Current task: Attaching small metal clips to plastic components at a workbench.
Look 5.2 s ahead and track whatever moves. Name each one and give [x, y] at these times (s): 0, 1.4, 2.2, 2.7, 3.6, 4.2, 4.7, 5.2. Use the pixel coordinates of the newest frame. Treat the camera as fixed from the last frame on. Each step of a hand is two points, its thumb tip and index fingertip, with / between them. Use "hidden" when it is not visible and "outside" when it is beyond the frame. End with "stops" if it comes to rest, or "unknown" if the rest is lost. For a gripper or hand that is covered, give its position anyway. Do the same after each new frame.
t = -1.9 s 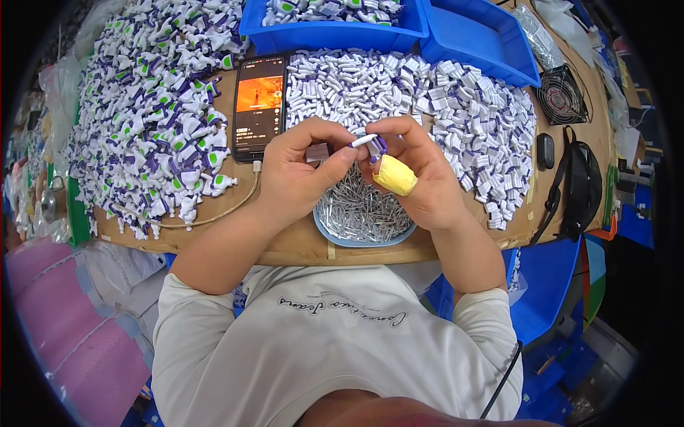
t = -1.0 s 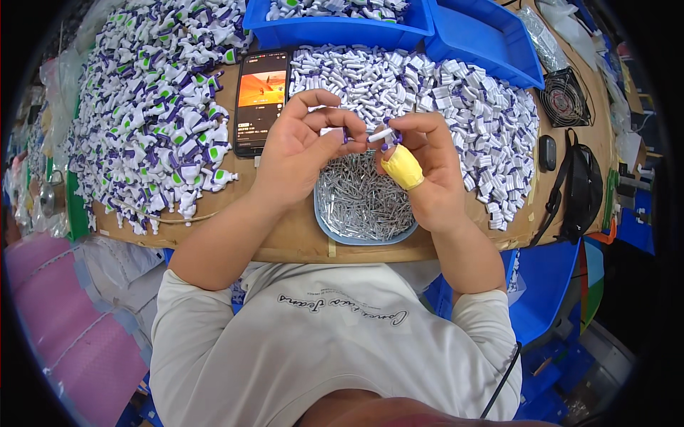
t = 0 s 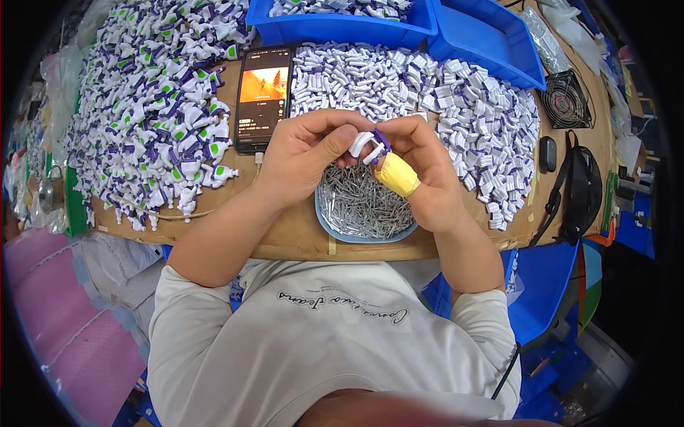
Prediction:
white, purple and green plastic body: [382, 144] [376, 155] [384, 165] [381, 180] [384, 176] [380, 185] hidden hidden
narrow white plastic piece: [373, 155] [366, 161] [369, 168] [364, 192] [365, 183] [359, 199] hidden hidden
wide ribbed white plastic piece: [360, 143] [361, 150] [369, 161] [366, 179] [367, 173] [359, 187] hidden hidden
left hand: [349, 131]/[365, 126] [354, 149]/[362, 135] [363, 152]/[371, 153] [357, 165]/[356, 187] [368, 164]/[354, 181] [332, 119]/[331, 140] [215, 87]/[217, 81] [314, 99]/[306, 86]
right hand: [382, 171]/[377, 128] [371, 177]/[364, 128] [367, 188]/[366, 148] [367, 211]/[369, 159] [355, 202]/[372, 160] [382, 199]/[369, 165] [370, 216]/[346, 192] [372, 207]/[350, 201]

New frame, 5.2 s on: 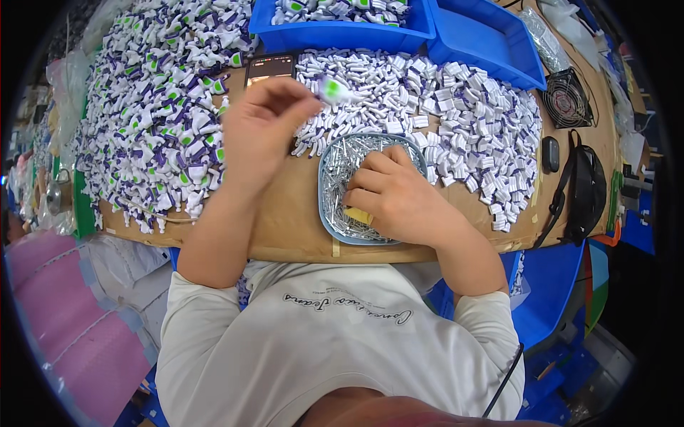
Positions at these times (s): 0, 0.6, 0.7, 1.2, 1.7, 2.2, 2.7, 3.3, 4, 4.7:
white, purple and green plastic body: [333, 91] [374, 133] [374, 133] [379, 142] [430, 101] [434, 102] [421, 120] [400, 156] [380, 142] [375, 138]
left hand: [316, 105]/[307, 92] [360, 154]/[361, 133] [358, 156]/[362, 135] [357, 164]/[364, 151] [345, 126]/[347, 113] [347, 123]/[345, 116] [350, 125]/[353, 115] [368, 160]/[374, 148] [363, 147]/[364, 134] [362, 148]/[363, 133]
right hand: [375, 209]/[353, 203] [381, 171]/[384, 159] [383, 167]/[382, 157] [381, 174]/[388, 160] [427, 126]/[431, 86] [426, 126]/[434, 87] [405, 143]/[430, 99] [390, 166]/[412, 135] [380, 161]/[375, 125] [391, 162]/[378, 129]

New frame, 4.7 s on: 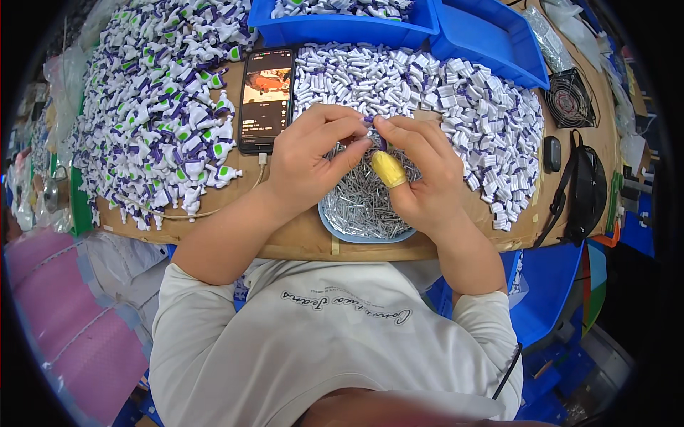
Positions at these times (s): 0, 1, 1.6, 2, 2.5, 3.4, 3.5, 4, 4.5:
white, purple and green plastic body: [376, 135] [389, 135] [384, 141] [386, 142] [378, 147] [384, 154] [386, 156] [382, 189] [390, 173]
narrow white plastic piece: [370, 133] [378, 137] [375, 143] [378, 150] [372, 157] [369, 158] [368, 164] [364, 198] [373, 182]
wide ribbed white plastic piece: hidden [350, 109] [362, 134] [362, 128] [369, 145] [370, 149] [368, 151] [366, 187] [375, 172]
left hand: [363, 144]/[365, 129] [344, 126]/[342, 98] [359, 147]/[364, 127] [355, 138]/[358, 117] [349, 149]/[360, 140] [360, 144]/[367, 148] [361, 145]/[368, 155] [360, 167]/[376, 190] [369, 156]/[364, 182]
right hand: [392, 159]/[380, 126] [390, 153]/[380, 123] [386, 158]/[381, 134] [387, 159]/[385, 138] [382, 167]/[378, 131] [366, 180]/[369, 137] [366, 189]/[373, 138] [367, 218]/[370, 171] [357, 205]/[375, 155]

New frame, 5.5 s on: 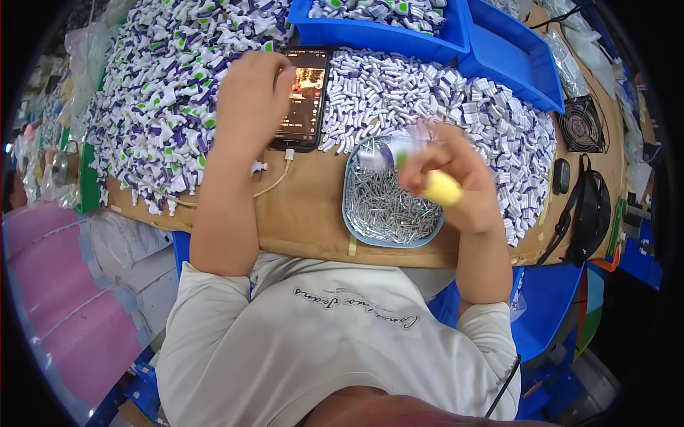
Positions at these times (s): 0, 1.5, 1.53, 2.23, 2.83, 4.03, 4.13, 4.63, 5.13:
white, purple and green plastic body: hidden hidden hidden outside [405, 135] [421, 140] [423, 132] [477, 100] [467, 99]
left hand: [286, 72]/[283, 61] [331, 59]/[333, 51] [333, 59]/[335, 51] outside [407, 147]/[392, 140] [407, 160]/[409, 146] [406, 149]/[406, 135] [391, 114]/[392, 107] [406, 138]/[408, 123]
right hand: [433, 193]/[420, 126] [392, 216]/[368, 205] [392, 216]/[368, 205] [391, 210]/[375, 199] [397, 203]/[393, 195] [420, 160]/[433, 123] [421, 156]/[425, 114] [468, 115]/[481, 90] [455, 114]/[471, 89]

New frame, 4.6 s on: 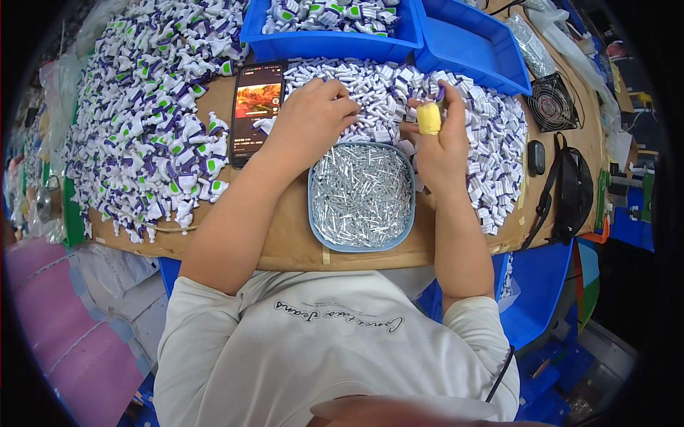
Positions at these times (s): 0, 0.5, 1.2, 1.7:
white, purple and green plastic body: [438, 95] [429, 95] [389, 140] [376, 140]
narrow white plastic piece: hidden [372, 131] [348, 111] [369, 130]
left hand: [353, 119]/[353, 112] [367, 142]/[367, 127] [347, 117]/[350, 116] [363, 141]/[364, 132]
right hand: [430, 112]/[442, 84] [418, 111]/[432, 85] [382, 163]/[391, 115] [377, 159]/[373, 132]

